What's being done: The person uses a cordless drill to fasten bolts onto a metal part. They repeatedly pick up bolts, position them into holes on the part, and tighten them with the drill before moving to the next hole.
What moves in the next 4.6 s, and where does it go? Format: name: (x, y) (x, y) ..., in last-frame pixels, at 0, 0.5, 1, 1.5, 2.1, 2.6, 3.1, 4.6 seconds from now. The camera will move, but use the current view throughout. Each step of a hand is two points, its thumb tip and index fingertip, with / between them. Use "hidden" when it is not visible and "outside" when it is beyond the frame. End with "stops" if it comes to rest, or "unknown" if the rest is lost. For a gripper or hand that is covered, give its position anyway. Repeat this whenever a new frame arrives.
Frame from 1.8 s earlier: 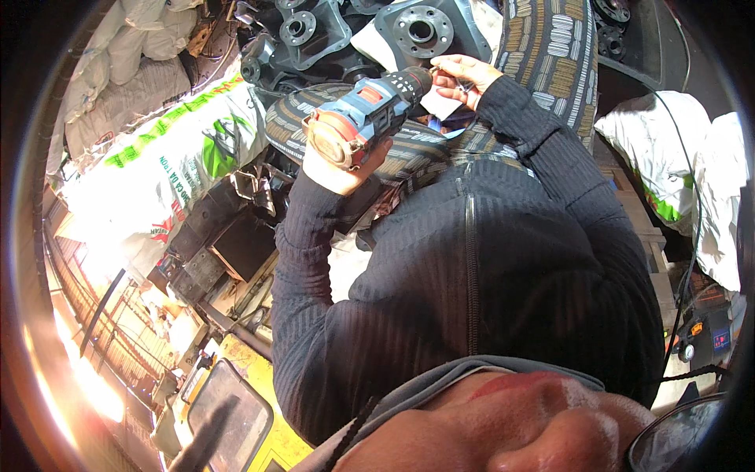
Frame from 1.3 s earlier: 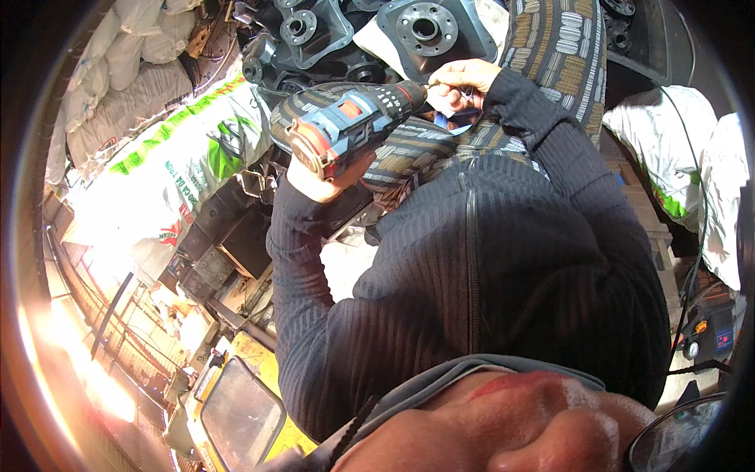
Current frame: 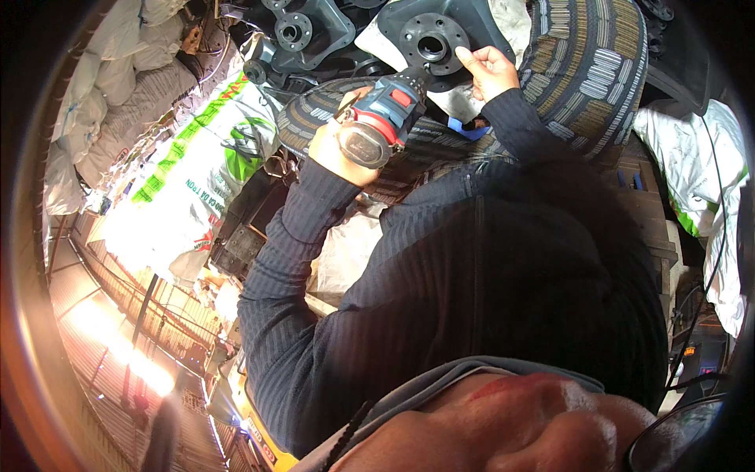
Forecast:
blue and red cordless drill: (381, 116) (376, 91) (400, 132) (378, 141) (348, 140) (356, 82) (368, 66) (429, 178)
black square horn with round flange: (436, 38) (437, 32) (438, 44) (438, 44) (438, 44) (445, 29) (449, 29) (327, 59)
handful of small silver bolts: hidden hidden (486, 91) (484, 100) (479, 112) hidden hidden hidden
left hand: (385, 146)/(371, 100) (396, 135)/(382, 111) (425, 189)/(408, 153) (408, 195)/(398, 168) (376, 195)/(371, 179) (375, 129)/(363, 99) (382, 106)/(372, 68) (327, 167)/(327, 136)
right hand: (458, 50)/(468, 61) (457, 39)/(469, 47) (490, 52)/(452, 60) (471, 73)/(449, 71) (461, 93)/(446, 91) (469, 51)/(467, 55) (449, 57)/(457, 70) (343, 93)/(356, 96)

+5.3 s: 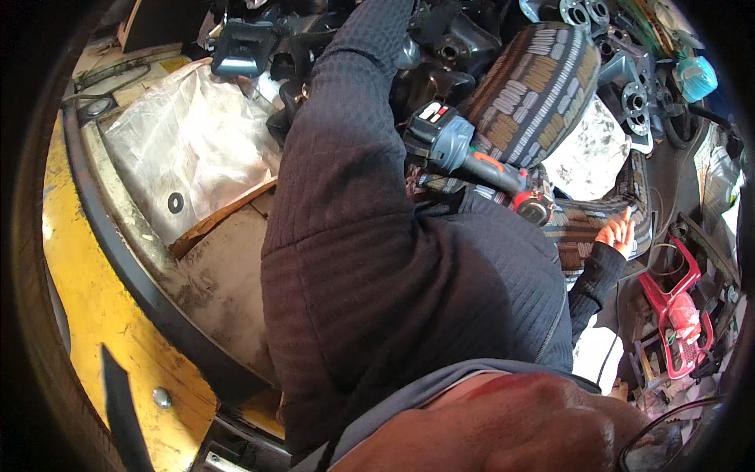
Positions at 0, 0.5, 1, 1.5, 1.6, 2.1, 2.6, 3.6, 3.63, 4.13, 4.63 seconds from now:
blue and red cordless drill: (481, 165) (481, 165) (481, 165) (481, 165) (481, 165) (481, 165) (481, 165) (496, 166) (497, 166) (583, 155) (571, 153)
black square horn: hidden (444, 85) (432, 88) (388, 21) outside (618, 163) (608, 166) (578, 142) (579, 143) (628, 180) (628, 180)
round black flange with holes: hidden hidden hidden hidden hidden (621, 236) (618, 235) (579, 136) (580, 137) (618, 170) (618, 170)
left hand: outside (438, 100)/(439, 93) (439, 111)/(436, 103) (391, 49)/(374, 43) outside (587, 170)/(607, 172) (577, 150)/(587, 139) (480, 170)/(509, 142) (482, 170)/(509, 142) (577, 189)/(601, 178) (557, 181)/(589, 167)
right hand: (632, 224)/(628, 207) (634, 240)/(630, 224) (629, 242)/(628, 222) (644, 254)/(646, 242) (646, 262)/(649, 255) (607, 240)/(607, 243) (602, 213)/(608, 218) (590, 139)/(590, 139) (591, 139)/(589, 139) (615, 189)/(610, 164) (617, 184)/(597, 163)

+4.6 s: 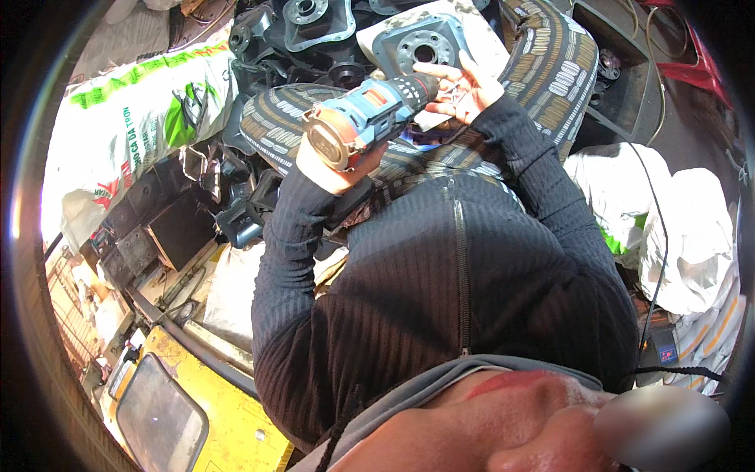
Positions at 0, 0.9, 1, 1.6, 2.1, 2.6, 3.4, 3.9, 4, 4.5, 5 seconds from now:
blue and red cordless drill: (366, 116) (339, 134) (339, 135) (328, 84) (331, 67) (335, 55) (348, 59) (351, 51) (340, 58) (380, 99) (358, 96)
handful of small silver bolts: (461, 92) (457, 110) (457, 110) hidden hidden hidden hidden hidden hidden (462, 96) (465, 98)
left hand: (374, 150)/(371, 111) (355, 169)/(355, 136) (353, 168)/(356, 136) (344, 112)/(333, 83) (333, 83)/(347, 55) (346, 83)/(337, 69) (344, 81)/(343, 69) (354, 78)/(356, 50) (351, 86)/(356, 52) (402, 141)/(388, 98) (380, 136)/(380, 94)
right hand: (462, 54)/(419, 72) (438, 91)/(426, 95) (437, 93)/(426, 97) (450, 58)/(451, 62) (432, 54)/(436, 62) (426, 51)/(430, 59) (432, 65)/(439, 72) (432, 59)/(441, 64) (437, 56)/(446, 58) (472, 54)/(430, 64) (448, 75)/(435, 74)

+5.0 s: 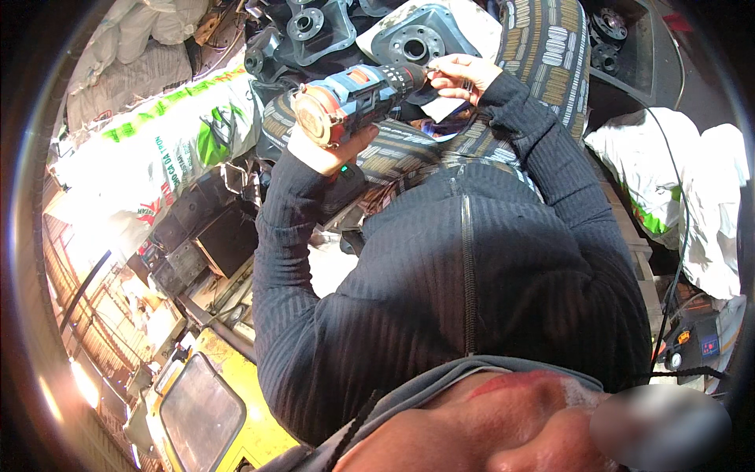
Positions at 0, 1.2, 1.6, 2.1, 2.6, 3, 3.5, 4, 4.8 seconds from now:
blue and red cordless drill: (352, 100) (362, 101) (369, 101) (366, 86) (362, 87) (367, 107) (380, 106) (357, 115) (350, 117)
black square horn: (420, 42) (423, 48) (423, 48) (419, 50) (434, 50) (438, 42) stops
handful of small silver bolts: (465, 84) hidden hidden hidden hidden (474, 60) (471, 73) (467, 86) (464, 90)
left hand: (375, 134)/(368, 95) (362, 132)/(354, 103) (369, 131)/(364, 101) (381, 118)/(363, 99) (380, 115)/(361, 80) (388, 144)/(382, 113) (401, 142)/(393, 108) (378, 149)/(376, 122) (364, 146)/(361, 128)
right hand: (441, 64)/(430, 65) (439, 54)/(444, 60) (437, 58)/(444, 65) (439, 49)/(443, 55) (439, 42)/(445, 39) (479, 39)/(456, 35) (473, 48)/(442, 46) (451, 66)/(441, 60) (441, 74)/(434, 66)

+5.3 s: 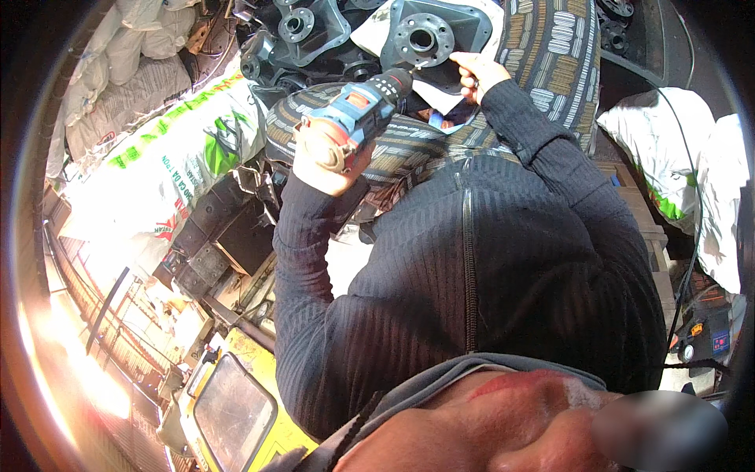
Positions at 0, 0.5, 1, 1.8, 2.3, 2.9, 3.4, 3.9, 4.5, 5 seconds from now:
blue and red cordless drill: (354, 116) (384, 105) (398, 109) (393, 111) (393, 120) (375, 104) (378, 69) (389, 73) (398, 54) (407, 171)
black square horn: (434, 37) (439, 34) (439, 35) (434, 34) (434, 34) (434, 34) (437, 31) (437, 34) (436, 31) outside
round black flange with holes: (422, 40) (424, 41) (424, 42) (420, 38) (420, 38) (420, 38) (420, 40) (419, 47) (420, 38) (422, 9)
left hand: (362, 146)/(356, 119) (386, 132)/(381, 92) (401, 124)/(394, 82) (405, 145)/(397, 112) (408, 155)/(404, 123) (390, 136)/(387, 99) (384, 99)/(374, 73) (396, 89)/(395, 47) (410, 73)/(404, 54) (360, 163)/(329, 129)
right hand: (452, 55)/(450, 58) (446, 44)/(448, 48) (449, 47)/(447, 55) (467, 57)/(452, 45) (463, 58)/(447, 45) (465, 45)/(455, 45) (439, 48)/(443, 48) (433, 56)/(442, 56) (429, 49)/(440, 47) (429, 15)/(429, 11)

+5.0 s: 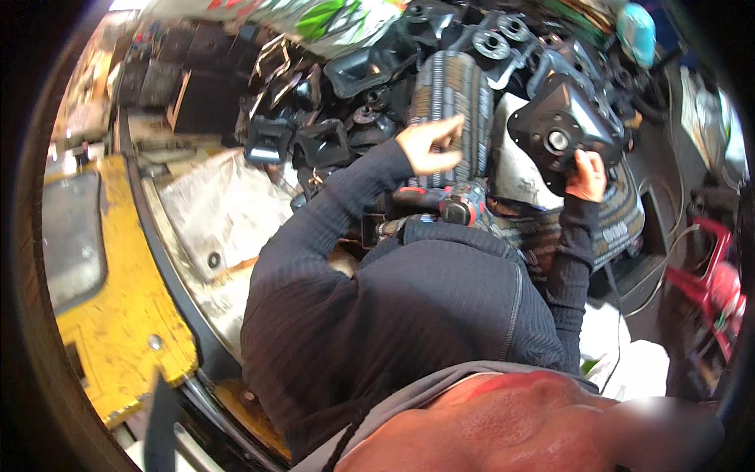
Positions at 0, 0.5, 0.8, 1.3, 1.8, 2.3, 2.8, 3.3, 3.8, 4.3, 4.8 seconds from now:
black square horn: (564, 127) (566, 91) (566, 91) (566, 91) (566, 91) (566, 91) (566, 91) (566, 91) (566, 91) (566, 91) hidden
round black flange with holes: (558, 139) (572, 89) (572, 89) (572, 89) (572, 89) (572, 89) (572, 89) (572, 89) (572, 89) hidden hidden
black square horn: hidden hidden hidden (424, 161) (420, 159) (344, 104) (545, 164) (544, 160) (547, 161) (540, 158) (537, 159)
round black flange with holes: hidden hidden hidden hidden hidden hidden hidden (630, 242) (655, 241) (545, 153) (543, 154)
left hand: (458, 164)/(461, 120) (349, 44)/(351, 44) (371, 46)/(380, 53) (435, 175)/(431, 161) (424, 177)/(420, 168) (340, 99)/(344, 95) (550, 153)/(545, 140) (526, 157)/(534, 153) (527, 137)/(540, 125) (507, 155)/(516, 133) (436, 204)/(455, 167)
right hand: (578, 155)/(578, 153) (575, 115)/(561, 109) (594, 168)/(585, 160) (609, 178)/(601, 170) (606, 197)/(601, 187) (627, 211)/(625, 201) (642, 263)/(643, 260) (616, 239)/(627, 241) (659, 248)/(649, 256) (556, 152)/(563, 154) (553, 155)/(558, 162)

